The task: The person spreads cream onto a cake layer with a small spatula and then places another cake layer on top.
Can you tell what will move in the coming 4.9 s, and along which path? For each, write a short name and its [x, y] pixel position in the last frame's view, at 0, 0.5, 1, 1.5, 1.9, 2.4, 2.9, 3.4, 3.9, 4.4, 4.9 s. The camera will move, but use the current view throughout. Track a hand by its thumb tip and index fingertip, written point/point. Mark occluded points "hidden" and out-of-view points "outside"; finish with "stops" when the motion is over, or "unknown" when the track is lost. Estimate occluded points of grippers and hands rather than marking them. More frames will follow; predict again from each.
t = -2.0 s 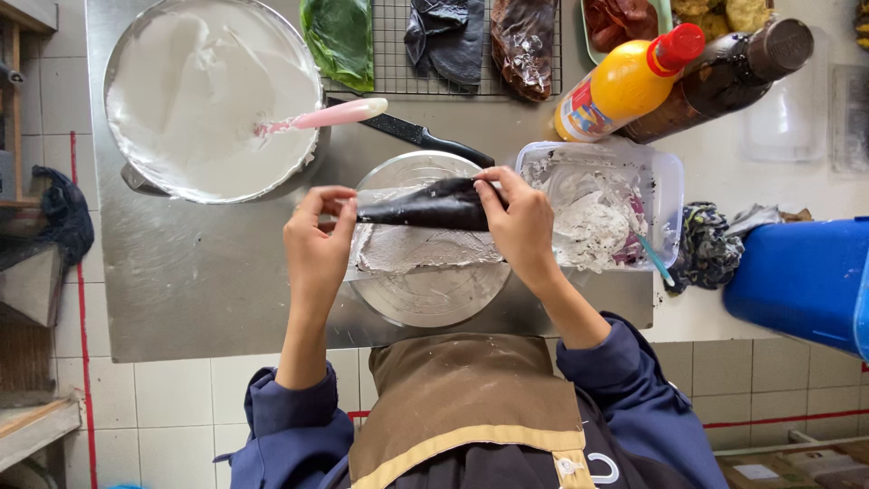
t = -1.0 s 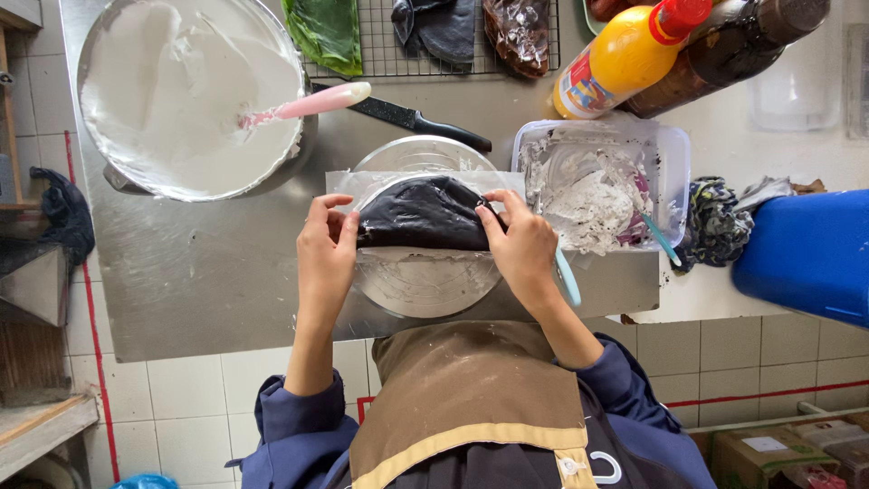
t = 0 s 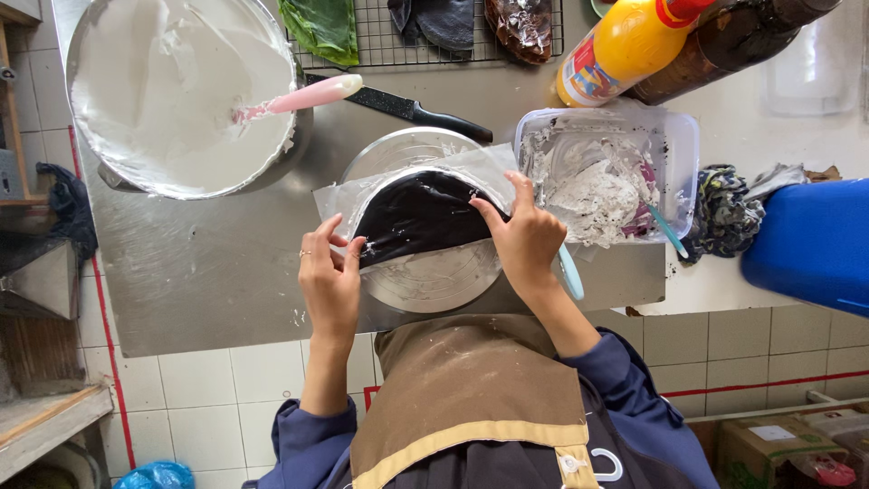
black half-round cake layer: [424, 216] [421, 219] [420, 209] [439, 205] [428, 206] [417, 220] stops
teal-handled spoon: [660, 220] [660, 220] [660, 220] [660, 220] [655, 217] [660, 215] [657, 248] [638, 242] [659, 240] [490, 229] [649, 231]
left hand: [364, 240]/[340, 217] [367, 259]/[325, 229] [428, 244]/[408, 195] [436, 246]/[408, 192] [471, 250]/[448, 193] [549, 310]/[548, 302] [547, 248]/[554, 252] [548, 244]/[564, 246] [540, 245]/[560, 247] [403, 341]/[466, 321] [303, 263]/[317, 234]
right hand: [473, 203]/[512, 175] [494, 182]/[518, 157] [422, 232]/[421, 183] [528, 214]/[546, 167] [659, 239]/[680, 219] [659, 232]/[665, 217] [671, 260]/[665, 248] [642, 239]/[640, 249] [669, 251]/[652, 259] [504, 232]/[503, 227] [651, 237]/[658, 233]

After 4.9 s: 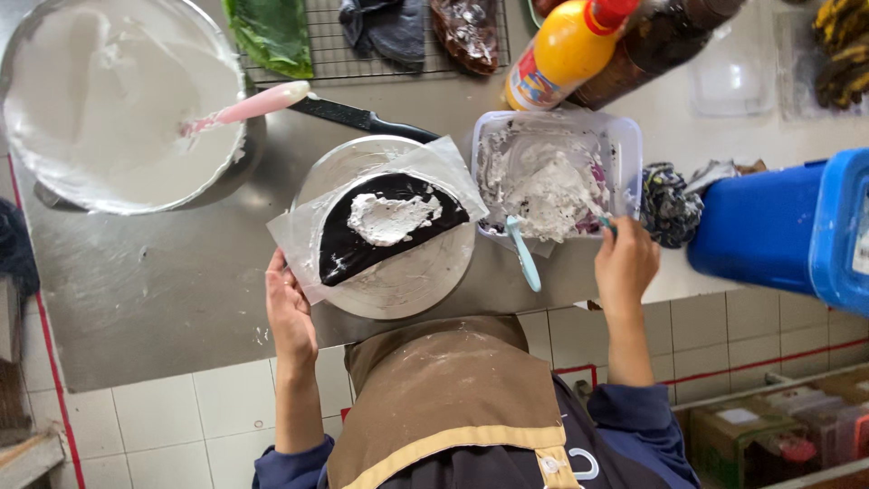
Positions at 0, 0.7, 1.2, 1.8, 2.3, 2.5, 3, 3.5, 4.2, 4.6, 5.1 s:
light blue-handled offset spatula: [515, 230] [530, 218] [457, 241] [439, 236] [433, 255] [435, 246] [422, 271] [417, 282] [414, 252] [425, 232] [441, 229]
left hand: [268, 271]/[282, 242] [287, 300]/[311, 280] [291, 301]/[315, 277] [296, 306]/[319, 282] [303, 303]/[325, 285] [303, 300]/[325, 282] [291, 302]/[325, 274] [286, 299]/[322, 272] [298, 302]/[328, 277] [292, 302]/[323, 277] [289, 301]/[323, 275]
right hand: [608, 229]/[614, 225] [547, 266]/[550, 244] [471, 277]/[465, 254] [452, 255]/[451, 233] [450, 269]/[448, 246] [449, 268]/[445, 245] [441, 283]/[437, 264] [435, 293]/[428, 272] [427, 264]/[423, 241] [442, 249]/[433, 234] [452, 248]/[452, 227]

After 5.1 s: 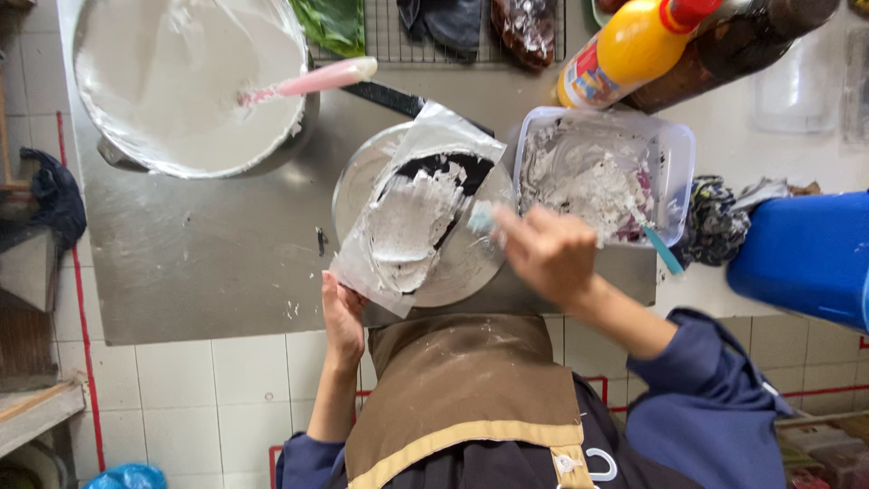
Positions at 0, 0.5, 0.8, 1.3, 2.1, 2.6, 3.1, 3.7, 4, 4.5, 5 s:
light blue-handled offset spatula: [481, 217] [449, 252] [456, 228] [470, 204] [464, 222] [475, 201] [483, 213] [488, 216] [509, 201] [475, 263] [488, 256]
left hand: [321, 276]/[354, 254] [330, 273]/[371, 262] [344, 278]/[380, 272] [336, 275]/[375, 285] [356, 281]/[389, 287] [347, 277]/[375, 276] [346, 272]/[368, 278] [332, 259]/[361, 252] [300, 257]/[342, 243] [305, 266]/[365, 250] [306, 266]/[361, 251]
right hand: [489, 238]/[492, 216] [466, 261]/[464, 238] [470, 242]/[470, 219] [483, 224]/[485, 203] [486, 226]/[483, 210] [501, 202]/[498, 191] [501, 224]/[504, 203] [507, 226]/[504, 209] [514, 226]/[518, 210] [498, 268]/[500, 250] [504, 268]/[502, 247]

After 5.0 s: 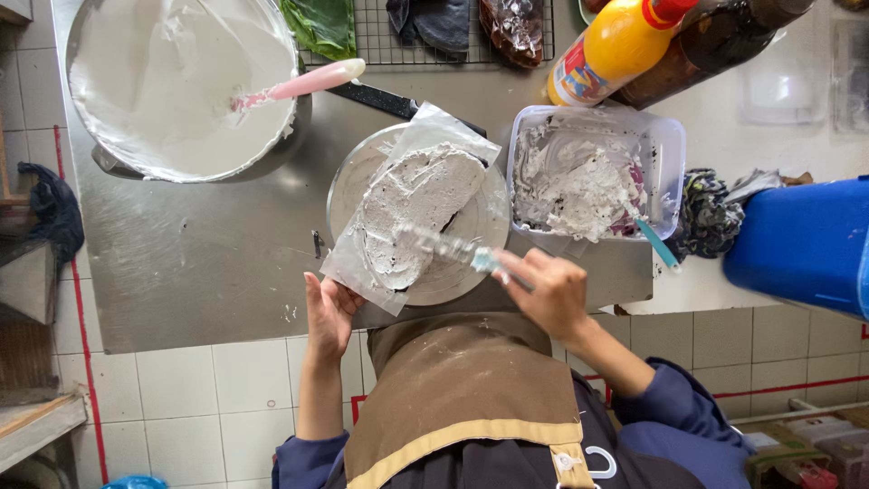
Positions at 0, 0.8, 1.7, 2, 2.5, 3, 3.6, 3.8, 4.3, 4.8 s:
light blue-handled offset spatula: [482, 258] [487, 245] [457, 230] [439, 246] [448, 267] [456, 274] [466, 246] [456, 247] [464, 207] [454, 241]
left hand: [301, 275]/[357, 257] [292, 277]/[348, 250] [289, 282]/[346, 247] [293, 278]/[345, 245] [290, 276]/[343, 243] [296, 280]/[352, 254] stops
right hand: [499, 269]/[496, 249] [505, 257]/[501, 241] [475, 247]/[471, 233] [460, 258]/[457, 244] [466, 275]/[460, 260] [473, 283]/[469, 267] [483, 258]/[482, 240] [471, 259]/[471, 240] [477, 229]/[482, 211] [472, 254]/[468, 235]

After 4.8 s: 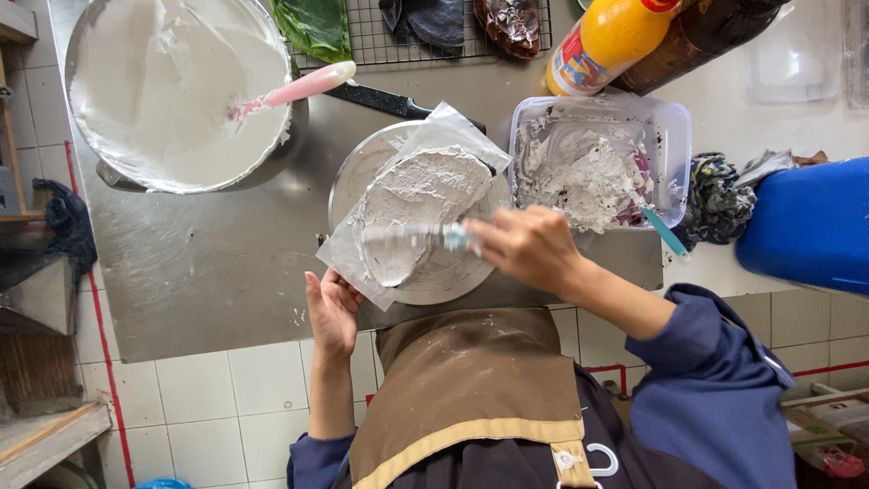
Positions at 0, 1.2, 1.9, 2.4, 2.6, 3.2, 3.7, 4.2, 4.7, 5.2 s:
black half-round cake layer: [420, 211] [412, 210] [419, 208] [386, 207] [410, 179] [396, 196] [393, 217] [393, 217] [393, 217] [419, 186]
round metal cake turntable: [421, 212] [418, 213] [420, 206] [422, 188] [426, 183] [434, 182] [429, 183] [428, 183] [426, 186] [422, 191]
cream-covered cake on parchment sheet: [414, 206] [412, 205] [414, 204] [388, 205] [412, 177] [399, 193] [396, 213] [396, 213] [396, 213] [419, 186]
light blue-handled offset spatula: [454, 236] [499, 194] [476, 220] [372, 220] [368, 218] [357, 211] [347, 205] [442, 232] [541, 204] [616, 183]
left hand: [302, 275]/[353, 254] [319, 283]/[376, 269] [298, 289]/[359, 255] [334, 223]/[341, 205] [333, 205]/[352, 199] [328, 184]/[339, 174] [327, 183]/[333, 170] [325, 183]/[346, 180] [327, 187]/[339, 178] [328, 214]/[336, 202]
right hand: [472, 249]/[468, 230] [511, 213]/[516, 196] [494, 246]/[488, 217] [408, 203]/[408, 187] [382, 198]/[392, 184] [377, 204]/[379, 186] [413, 236]/[430, 219] [459, 255]/[477, 254] [555, 257]/[568, 250] [632, 203]/[633, 179]

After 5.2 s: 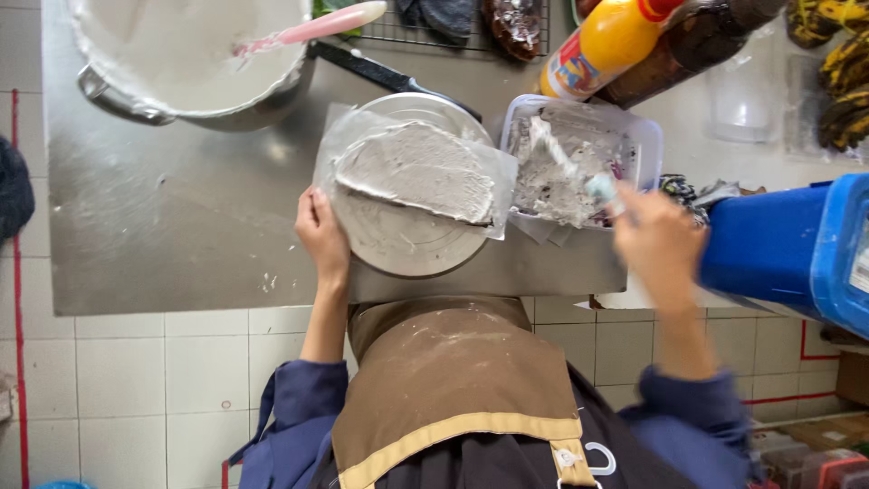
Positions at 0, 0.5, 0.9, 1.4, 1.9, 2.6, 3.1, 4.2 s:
black half-round cake layer: [415, 170] [410, 179] [407, 183] [407, 183] [407, 183] [407, 183] [427, 161] [434, 146]
cream-covered cake on parchment sheet: [415, 170] [407, 179] [402, 182] [402, 182] [402, 182] [402, 182] [423, 162] [430, 144]
light blue-handled offset spatula: [599, 187] [607, 279] [618, 286] [638, 312] [670, 298] [384, 206] hidden hidden
clear plastic tub of speckled cream: [581, 163] [573, 191] [587, 195] [590, 194] [595, 179] [543, 149] stops
left hand: [317, 193]/[326, 183] [316, 221]/[336, 219] [509, 307]/[507, 301] [529, 266]/[521, 268] [516, 249]/[512, 228] [317, 263]/[323, 256] [341, 241]/[347, 226] [347, 264]/[368, 254]
right hand: [612, 207]/[614, 185] [626, 285]/[619, 272] [635, 301]/[630, 284] [656, 328]/[652, 313] [695, 319]/[693, 301] [420, 198]/[422, 187] [386, 240]/[372, 234] [388, 169]/[375, 169]

